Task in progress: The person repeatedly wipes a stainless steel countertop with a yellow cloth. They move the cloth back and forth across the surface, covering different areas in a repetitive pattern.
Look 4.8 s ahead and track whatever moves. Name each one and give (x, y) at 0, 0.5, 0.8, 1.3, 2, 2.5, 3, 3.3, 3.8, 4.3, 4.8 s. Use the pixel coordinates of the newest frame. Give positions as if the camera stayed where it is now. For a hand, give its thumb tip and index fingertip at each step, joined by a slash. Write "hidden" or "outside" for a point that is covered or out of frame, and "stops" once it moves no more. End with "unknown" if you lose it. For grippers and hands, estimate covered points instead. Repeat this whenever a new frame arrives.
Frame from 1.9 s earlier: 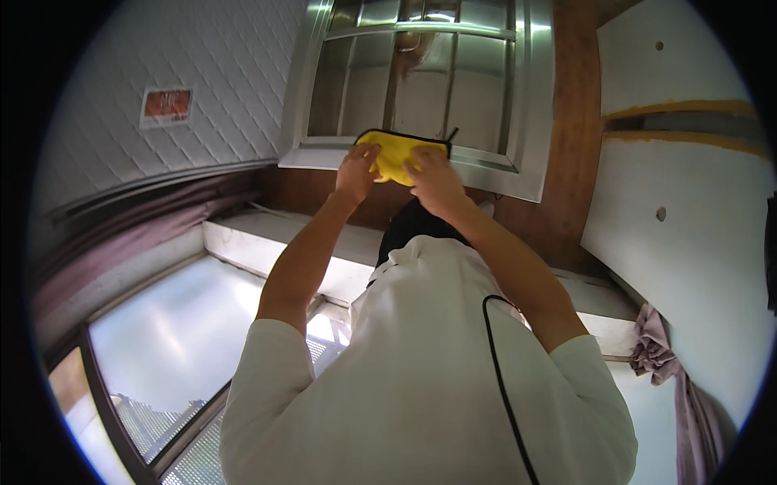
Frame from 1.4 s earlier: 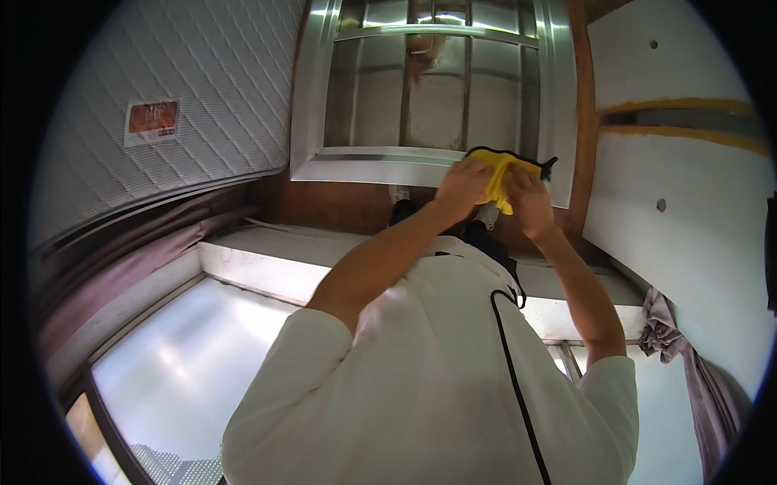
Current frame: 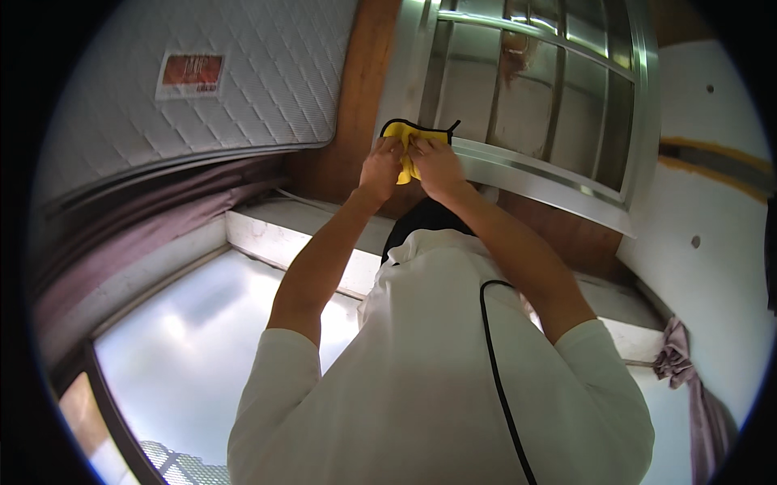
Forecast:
yellow cloth with black trim: (409, 145) (535, 176) (460, 158) (410, 116) (414, 143) (404, 123) (427, 44) (423, 58) (410, 133) (406, 97) (431, 33)
left hand: (400, 166)/(406, 145) (507, 191)/(523, 169) (431, 182)/(449, 157) (400, 97)/(419, 92) (389, 139)/(408, 138) (383, 106)/(414, 104) (405, 33)/(436, 26) (405, 45)/(431, 38) (391, 119)/(404, 121) (394, 75)/(426, 72) (411, 26)/(437, 23)
right hand: (423, 168)/(411, 151) (545, 204)/(544, 175) (469, 184)/(468, 155) (389, 143)/(413, 125) (381, 160)/(396, 146) (381, 150)/(400, 138) (399, 65)/(422, 54) (393, 82)/(419, 68) (385, 139)/(408, 133) (384, 130)/(405, 116) (404, 45)/(422, 30)

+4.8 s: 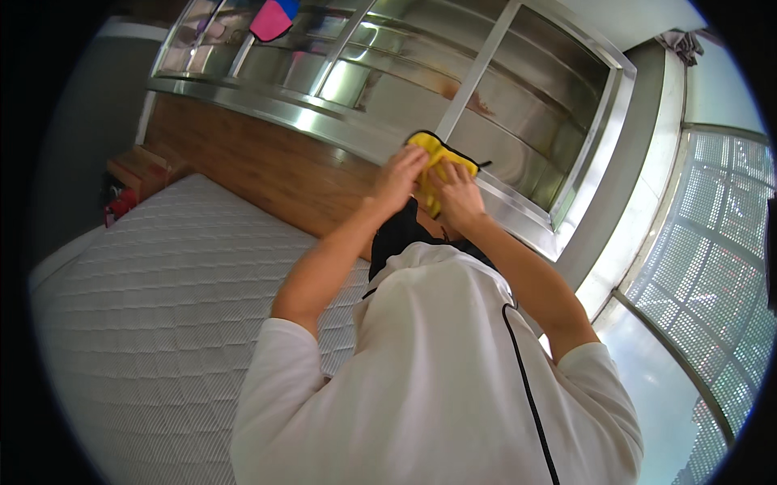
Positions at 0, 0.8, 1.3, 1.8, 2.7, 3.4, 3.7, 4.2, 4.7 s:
yellow cloth with black trim: (436, 164) (462, 169) (391, 152) (391, 143) (339, 116) (316, 114) (291, 106) (242, 92) (227, 89)
left hand: (414, 180)/(427, 154) (448, 183)/(455, 172) (358, 160)/(368, 129) (368, 164)/(378, 139) (327, 131)/(331, 122) (305, 133)/(311, 114) (276, 127)/(283, 103) (235, 106)/(240, 95) (222, 108)/(224, 84)
right hand: (442, 195)/(431, 171) (460, 204)/(454, 186) (414, 185)/(407, 159) (390, 171)/(384, 149) (339, 145)/(334, 128) (322, 142)/(313, 124) (297, 135)/(289, 112) (241, 111)/(235, 100) (232, 108)/(225, 91)

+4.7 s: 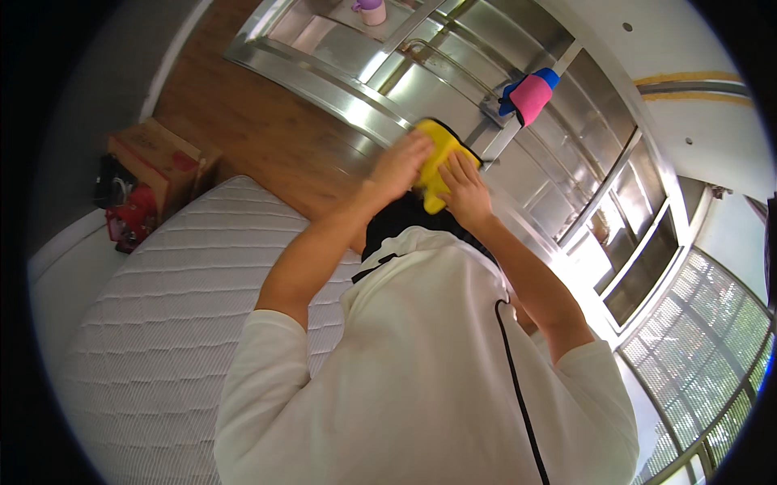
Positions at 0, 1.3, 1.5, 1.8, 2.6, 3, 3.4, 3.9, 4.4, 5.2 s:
yellow cloth with black trim: (437, 158) (392, 126) (435, 149) (350, 97) (378, 117) (311, 80) (341, 95) (292, 67) (282, 63) (319, 89)
left hand: (414, 174)/(431, 146) (364, 139)/(378, 118) (416, 161)/(424, 152) (328, 111)/(341, 88) (356, 125)/(370, 112) (286, 96)/(296, 69) (317, 103)/(331, 89) (274, 84)/(285, 63) (259, 76)/(271, 59) (289, 98)/(307, 88)
right hand: (444, 192)/(441, 164) (402, 166)/(395, 139) (431, 182)/(424, 156) (364, 136)/(352, 107) (377, 148)/(369, 122) (328, 111)/(319, 93) (346, 128)/(338, 101) (291, 94)/(287, 77) (286, 89)/(283, 68) (317, 114)/(321, 92)

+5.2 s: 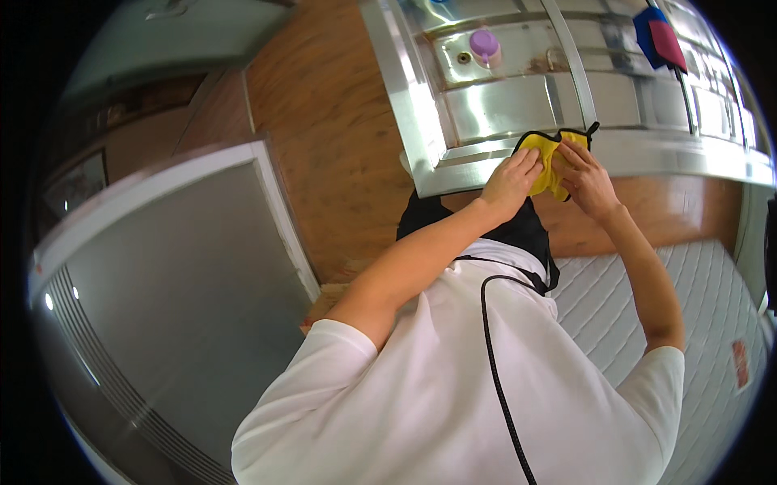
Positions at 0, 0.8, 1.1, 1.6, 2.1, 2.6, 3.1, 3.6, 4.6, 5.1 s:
yellow cloth with black trim: (548, 159) (444, 159) (440, 140) (441, 172) (412, 64) (431, 118) (405, 30) (443, 140) (390, 6) outside
left hand: (526, 186)/(537, 165) (427, 154)/(444, 151) (421, 136)/(439, 131) (424, 174)/(432, 169) (387, 59)/(404, 48) (409, 106)/(424, 102) (383, 35)/(400, 20) (423, 136)/(439, 134) (372, 8)/outside outside
right hand: (565, 182)/(552, 160) (430, 191)/(434, 169) (423, 171)/(428, 151) (426, 197)/(434, 178) (404, 102)/(409, 81) (416, 151)/(428, 127) (394, 61)/(403, 38) (422, 171)/(434, 146) (377, 28)/(383, 9) (371, 14)/outside

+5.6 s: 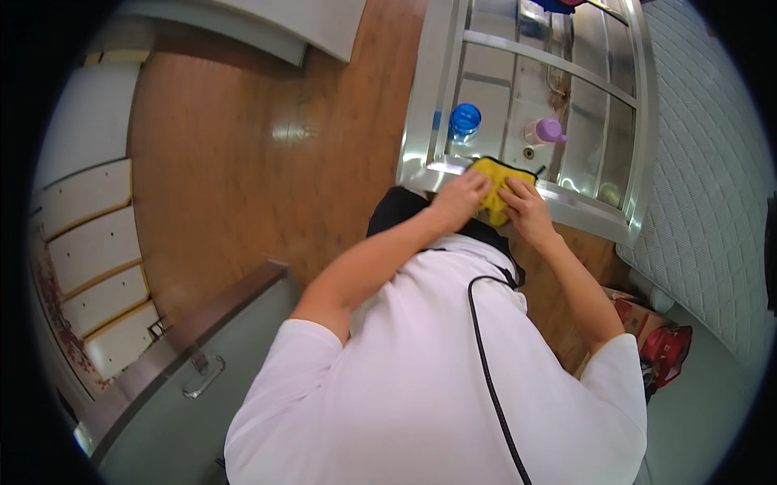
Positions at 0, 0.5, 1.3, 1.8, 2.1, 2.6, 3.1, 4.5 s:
yellow cloth with black trim: (497, 186) (433, 172) (432, 138) (427, 173) (429, 149) (451, 31) (445, 85) outside
left hand: (477, 203)/(489, 185) (404, 177)/(424, 164) (416, 126)/(437, 127) (404, 167)/(425, 168) (402, 138)/(431, 138) (425, 22)/(455, 18) (420, 79)/(441, 81) outside
right hand: (507, 210)/(501, 190) (428, 190)/(435, 175) (411, 154)/(427, 135) (402, 187)/(413, 175) (402, 161)/(416, 148) (423, 53)/(443, 35) (420, 94)/(438, 76) (432, 16)/(450, 0)

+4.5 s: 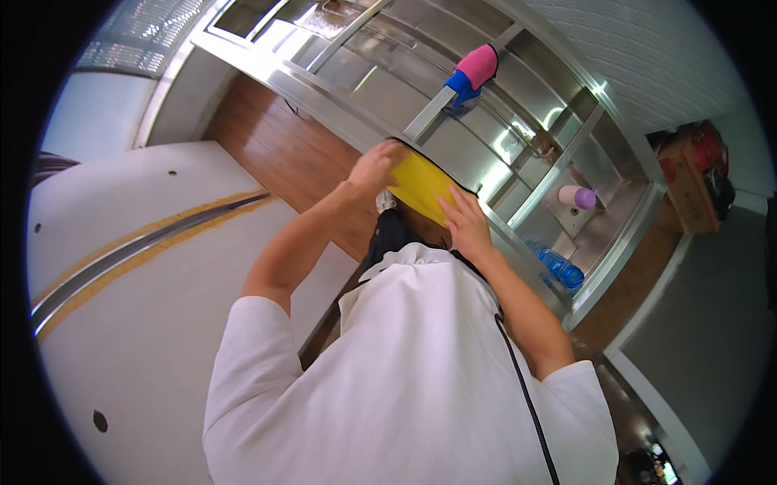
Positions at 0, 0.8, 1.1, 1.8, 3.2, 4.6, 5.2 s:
yellow cloth with black trim: (420, 183) (397, 148) (481, 221) (397, 159) (374, 128) (273, 71) (256, 56)
left hand: (393, 183)/(409, 156) (382, 164)/(391, 147) (456, 234)/(470, 217) (377, 172)/(386, 149) (352, 143)/(365, 129) (259, 84)/(270, 62) (242, 71)/(252, 51)
right hand: (449, 223)/(443, 197) (402, 182)/(394, 152) (484, 254)/(485, 225) (411, 192)/(402, 168) (374, 162)/(372, 135) (280, 96)/(273, 75) (259, 79)/(254, 61)

